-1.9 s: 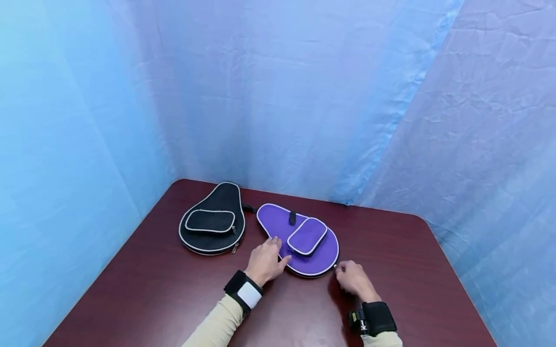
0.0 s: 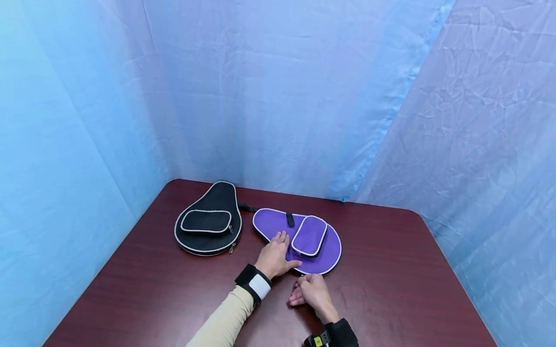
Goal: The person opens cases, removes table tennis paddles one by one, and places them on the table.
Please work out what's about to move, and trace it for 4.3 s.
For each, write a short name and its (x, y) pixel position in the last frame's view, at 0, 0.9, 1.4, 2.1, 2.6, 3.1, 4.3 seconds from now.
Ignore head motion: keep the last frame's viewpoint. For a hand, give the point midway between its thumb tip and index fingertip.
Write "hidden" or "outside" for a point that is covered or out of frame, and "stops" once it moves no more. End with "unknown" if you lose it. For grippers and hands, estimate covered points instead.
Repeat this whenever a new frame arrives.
left hand: (296, 248) (293, 241) (290, 236) (289, 242) stops
right hand: (296, 283) (302, 286) (323, 288) (332, 264) (329, 265) (321, 270) (288, 276)

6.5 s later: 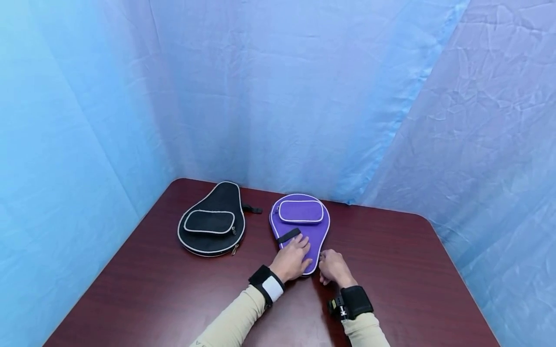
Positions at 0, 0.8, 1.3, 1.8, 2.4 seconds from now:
right hand: (321, 263) (316, 278) (301, 289) (295, 287) (295, 287)

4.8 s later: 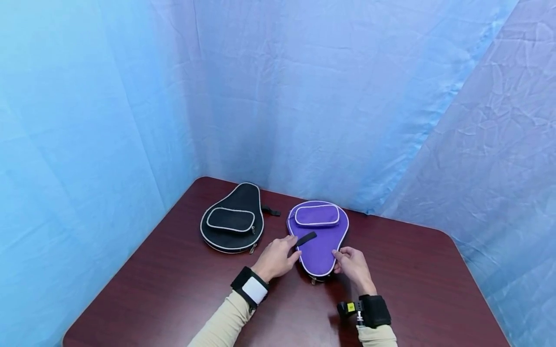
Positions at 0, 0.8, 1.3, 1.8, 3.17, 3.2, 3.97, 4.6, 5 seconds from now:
purple paddle case: (318, 237) (314, 232) (306, 232) (296, 235) (287, 237) stops
left hand: (301, 243) (301, 240) (296, 236) (286, 229) (262, 232) stops
right hand: (335, 252) (325, 244) (309, 244) (290, 245) (271, 254) (272, 254) (313, 253) stops

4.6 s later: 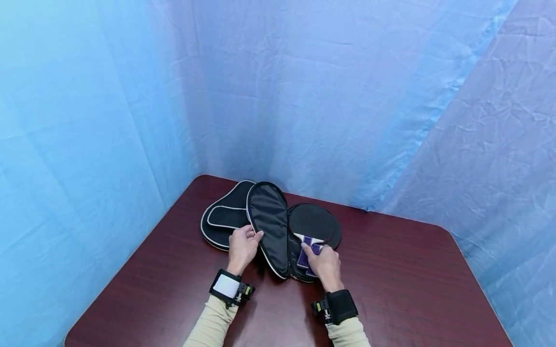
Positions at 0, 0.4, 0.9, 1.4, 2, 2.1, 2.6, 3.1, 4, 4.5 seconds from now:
black paddle with purple handle: (310, 228) (312, 230) (317, 229) (317, 229) (326, 228) (330, 229) (364, 239) (398, 247) stops
right hand: (312, 251) (313, 252) (319, 252) (318, 243) (326, 244) (331, 246) (363, 254) (395, 261) (400, 265) (407, 269)

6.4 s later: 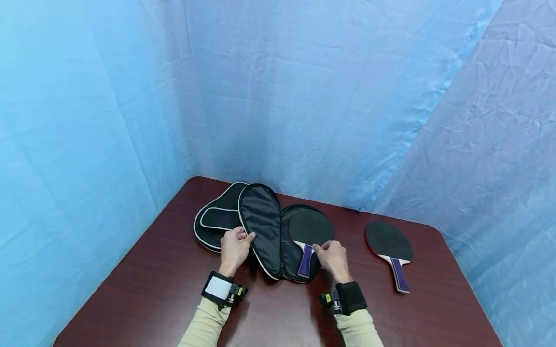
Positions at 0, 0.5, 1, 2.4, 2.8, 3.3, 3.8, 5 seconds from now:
black paddle with purple handle: (310, 235) (310, 235) (311, 234) (307, 232) (314, 231) (344, 232) (352, 238) (346, 239)
right hand: (318, 251) (306, 252) (310, 252) (306, 245) (315, 244) (345, 245) (351, 249) (347, 251)

